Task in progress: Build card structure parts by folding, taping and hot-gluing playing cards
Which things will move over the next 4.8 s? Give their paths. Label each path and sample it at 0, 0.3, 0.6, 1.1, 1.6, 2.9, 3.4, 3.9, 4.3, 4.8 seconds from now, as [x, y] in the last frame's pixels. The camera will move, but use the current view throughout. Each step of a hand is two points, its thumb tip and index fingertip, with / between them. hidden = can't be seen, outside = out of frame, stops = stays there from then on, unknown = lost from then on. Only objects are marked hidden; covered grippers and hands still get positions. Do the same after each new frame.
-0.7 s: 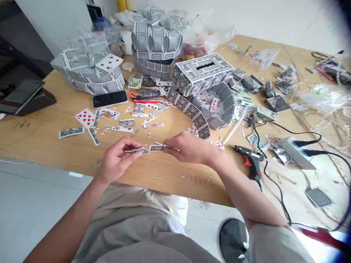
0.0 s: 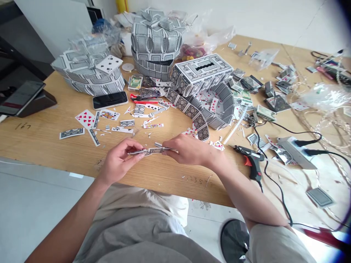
long strip of linked playing cards: [199, 120] [199, 120] [199, 120] [199, 120] [199, 119] [193, 117] [191, 116] [196, 123] [205, 127] [208, 129]
folded playing card piece: [139, 152] [140, 152] [143, 152] [150, 153] [152, 155] [158, 165] [153, 165] [165, 166] [177, 166] [178, 166]
red hearts playing card: [86, 118] [86, 118] [86, 118] [86, 118] [86, 118] [86, 118] [81, 118] [64, 110] [102, 151] [154, 158]
left hand: [144, 155]/[141, 149] [144, 154]/[142, 149] [148, 154]/[145, 149] [155, 156]/[154, 151] [154, 157]/[154, 157] [156, 165]/[157, 164] [93, 122]/[88, 117] [74, 110]/[66, 114] [111, 154]/[98, 165] [150, 161]/[150, 163]
right hand: [165, 152]/[167, 155] [165, 153]/[166, 156] [164, 154]/[165, 156] [163, 154]/[165, 155] [162, 159]/[164, 160] [166, 170]/[162, 170] [169, 176]/[173, 159] [175, 170]/[170, 166] [184, 170]/[182, 167] [181, 168]/[179, 165]

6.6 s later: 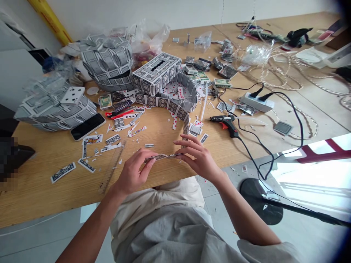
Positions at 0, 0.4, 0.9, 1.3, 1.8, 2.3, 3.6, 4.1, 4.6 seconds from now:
red hearts playing card: [156, 157] [163, 157] [163, 159] [163, 160] [165, 158] [162, 156] [161, 152] [160, 155] [160, 155]
left hand: [153, 160]/[158, 156] [156, 160]/[163, 159] [148, 161]/[154, 164] [145, 162]/[151, 167] [154, 160]/[153, 166] [157, 157]/[158, 159] [156, 152]/[158, 153] [136, 141]/[137, 138] [78, 97]/[71, 103]
right hand: [179, 155]/[174, 155] [178, 155]/[174, 155] [175, 157]/[173, 158] [173, 158]/[172, 159] [173, 158]/[170, 157] [172, 160]/[171, 152] [172, 150]/[164, 143] [172, 158]/[169, 143] [196, 140]/[200, 133]

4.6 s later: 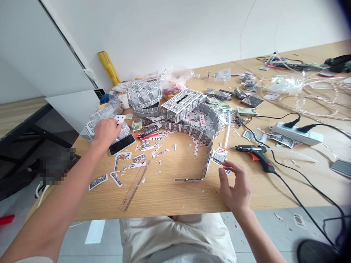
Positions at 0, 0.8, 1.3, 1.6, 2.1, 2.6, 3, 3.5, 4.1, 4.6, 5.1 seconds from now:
five of spades playing card: [119, 119] [134, 154] [179, 196] [175, 203] [173, 205] [173, 204] [166, 202] [168, 203] [166, 201] [167, 196] [166, 197]
playing card with black patterned back: hidden [118, 122] [118, 122] [118, 122] [119, 120] [104, 115] [145, 168] [159, 195] stops
left hand: [122, 123]/[116, 126] [140, 150]/[140, 151] [175, 210]/[176, 211] [178, 224]/[174, 207] [122, 127]/[118, 127] [107, 116]/[108, 119] [138, 165]/[138, 168] [159, 192]/[156, 187] [161, 192]/[161, 181] [148, 200]/[147, 199] [144, 202]/[143, 199]
right hand: [220, 170]/[224, 163] [216, 182]/[216, 177] [185, 202]/[183, 190] [181, 197]/[180, 189] [177, 197]/[173, 194] [178, 196]/[174, 184] [168, 195]/[169, 194] [171, 190]/[171, 186] [170, 193]/[171, 192] [176, 197]/[174, 197] [178, 198]/[173, 200]

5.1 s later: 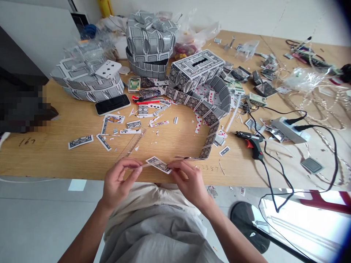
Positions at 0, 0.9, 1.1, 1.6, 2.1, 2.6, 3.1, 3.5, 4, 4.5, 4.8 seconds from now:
left hand: [138, 169]/[137, 167] [156, 163]/[156, 155] [159, 173]/[160, 162] [158, 178]/[164, 168] [157, 178]/[163, 174] [158, 180]/[165, 175] [159, 187]/[166, 175] [160, 185]/[166, 175] stops

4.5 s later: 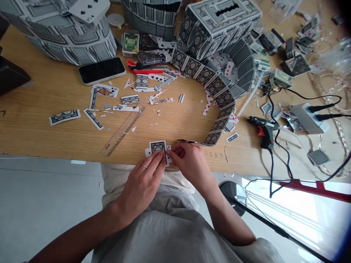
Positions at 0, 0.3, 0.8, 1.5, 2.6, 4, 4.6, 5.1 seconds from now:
left hand: [158, 169]/[166, 158] [159, 169]/[168, 157] [159, 168]/[167, 156] [160, 167]/[168, 156] [158, 166]/[167, 156] [159, 166]/[167, 159] [163, 164]/[166, 158] [157, 163]/[165, 156]
right hand: [169, 152]/[171, 155] [170, 151]/[170, 155] [172, 151]/[170, 154] [172, 154]/[169, 154] [172, 154]/[169, 154] [170, 153]/[164, 153] [169, 158]/[161, 153] [167, 171]/[166, 142]

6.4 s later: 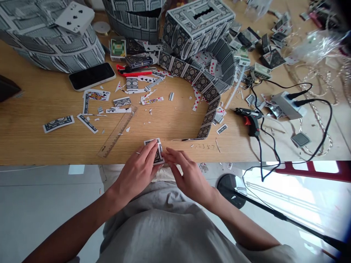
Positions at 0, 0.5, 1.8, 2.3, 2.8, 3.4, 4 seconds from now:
playing card with black patterned back: [154, 148] [154, 148] [155, 153] [155, 153] [154, 157] [157, 160] [156, 159]
left hand: [160, 161]/[161, 143] [160, 162]/[161, 147] [157, 165]/[158, 157] [155, 165]/[158, 153] [149, 158]/[154, 152] [150, 159]/[157, 156] [151, 157]/[158, 154]
right hand: [171, 164]/[163, 151] [165, 157]/[159, 153] [161, 163]/[151, 153] [160, 165]/[155, 153] [158, 168]/[153, 154] [162, 165]/[157, 159] [164, 162]/[156, 159]

